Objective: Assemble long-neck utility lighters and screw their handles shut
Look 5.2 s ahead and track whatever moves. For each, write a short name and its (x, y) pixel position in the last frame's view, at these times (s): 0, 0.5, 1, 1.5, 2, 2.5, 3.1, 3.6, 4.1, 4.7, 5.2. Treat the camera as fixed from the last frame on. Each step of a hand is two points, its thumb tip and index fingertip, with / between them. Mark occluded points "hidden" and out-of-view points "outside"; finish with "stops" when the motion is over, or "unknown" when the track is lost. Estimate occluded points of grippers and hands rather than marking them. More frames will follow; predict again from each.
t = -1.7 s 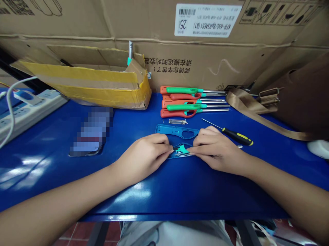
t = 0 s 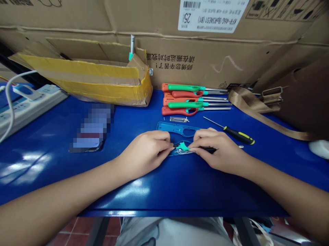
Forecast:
left hand: (174, 148)/(174, 153) (174, 148)/(178, 148) (174, 148)/(178, 148) (175, 151)/(174, 151) (176, 158)/(178, 151) (176, 156)/(177, 149) (174, 153)/(176, 145) (174, 151)/(177, 144) (177, 152)/(184, 140) (165, 131)/(171, 127) (163, 125)/(169, 119)
right hand: (191, 147)/(189, 153) (194, 148)/(191, 152) (192, 149)/(189, 154) (192, 152)/(192, 156) (190, 152)/(189, 156) (190, 146)/(191, 148) (201, 144)/(206, 148) (198, 144)/(202, 147) (200, 144)/(204, 147) (197, 152)/(195, 149) (193, 157)/(182, 147)

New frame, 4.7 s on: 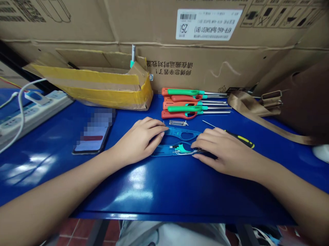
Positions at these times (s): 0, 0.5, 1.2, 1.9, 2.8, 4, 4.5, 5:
blue long-neck lighter body with green trigger: (182, 150) (183, 150) (187, 152) (188, 152) stops
small clear gas tank: (178, 123) (178, 123) (174, 125) (165, 130) (172, 134) (175, 148) stops
left hand: (163, 134)/(170, 131) (162, 129)/(168, 123) (169, 134)/(172, 126) (160, 133)/(159, 130) (172, 139)/(171, 136) (179, 151)/(181, 146) stops
right hand: (196, 156)/(193, 152) (191, 161)/(180, 150) (187, 156)/(181, 154) (188, 156)/(187, 156) (189, 154)/(186, 154) (190, 152)/(192, 153) (190, 152)/(192, 155) (191, 152)/(193, 156)

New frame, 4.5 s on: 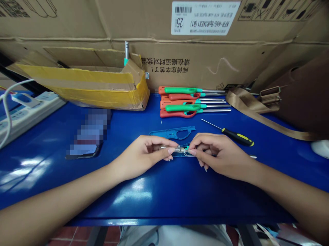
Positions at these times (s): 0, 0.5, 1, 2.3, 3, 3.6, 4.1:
left hand: (178, 152)/(180, 147) (179, 152)/(180, 147) (177, 154)/(182, 148) (177, 153)/(182, 147) (177, 154)/(183, 147) (176, 152)/(182, 145) (171, 153)/(178, 146)
right hand: (189, 152)/(191, 155) (190, 152)/(192, 156) (190, 153)/(191, 158) (192, 149)/(191, 154) (192, 149)/(190, 155) (192, 149)/(190, 152) (203, 136)/(197, 136)

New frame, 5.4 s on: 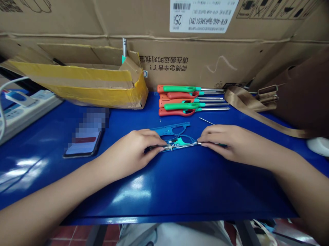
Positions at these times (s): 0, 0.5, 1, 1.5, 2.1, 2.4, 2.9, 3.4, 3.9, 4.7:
left hand: (164, 149)/(171, 148) (163, 148)/(170, 148) (163, 151)/(168, 153) (161, 151)/(167, 152) (162, 150)/(167, 150) (162, 149)/(168, 149) (163, 151)/(168, 147) (160, 152)/(161, 149) (161, 155)/(162, 148) (150, 136)/(151, 129)
right hand: (205, 145)/(199, 147) (202, 141)/(193, 141) (201, 145)/(194, 148) (204, 146)/(194, 150) (205, 144)/(197, 149) (201, 146)/(200, 152) (202, 148)/(204, 151) (197, 149)/(201, 150) (197, 147)/(200, 148) (184, 176)/(166, 151)

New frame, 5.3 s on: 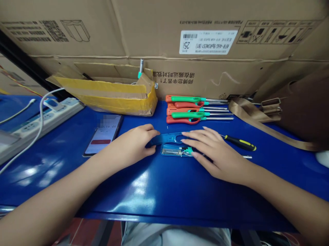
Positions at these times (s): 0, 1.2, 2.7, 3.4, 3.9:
blue plastic handle cover: (171, 138) (184, 144) (182, 150) (184, 145) (184, 152)
left hand: (155, 145)/(160, 137) (169, 150)/(169, 141) (170, 157)/(173, 148) (176, 152)/(172, 153) (184, 147)/(186, 154)
right hand: (194, 155)/(181, 143) (200, 151)/(196, 142) (196, 157)/(191, 148) (201, 152)/(195, 143) (198, 159)/(188, 149)

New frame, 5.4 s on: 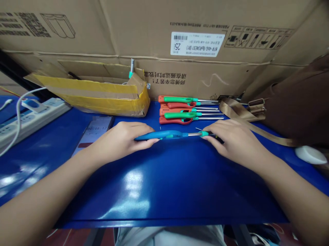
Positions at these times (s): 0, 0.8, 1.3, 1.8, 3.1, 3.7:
blue long-neck lighter body with green trigger: (175, 135) (179, 148) (178, 148) (183, 145) (189, 158) (190, 153)
blue plastic handle cover: (164, 134) (173, 151) (171, 149) (176, 144) (180, 154) (181, 153)
black and yellow screwdriver: hidden hidden hidden hidden (194, 137) (195, 130)
tiny silver screw: (160, 128) (160, 128) (160, 128) (160, 128) (160, 128) (164, 136)
left hand: (158, 143)/(155, 140) (174, 148)/(170, 163) (174, 151)/(165, 163) (169, 150)/(169, 140) (169, 158)/(173, 146) (170, 158)/(171, 149)
right hand: (204, 137)/(204, 134) (201, 146)/(198, 144) (197, 147)/(198, 148) (202, 149)/(205, 150) (193, 140)/(190, 131) (201, 130)/(199, 124)

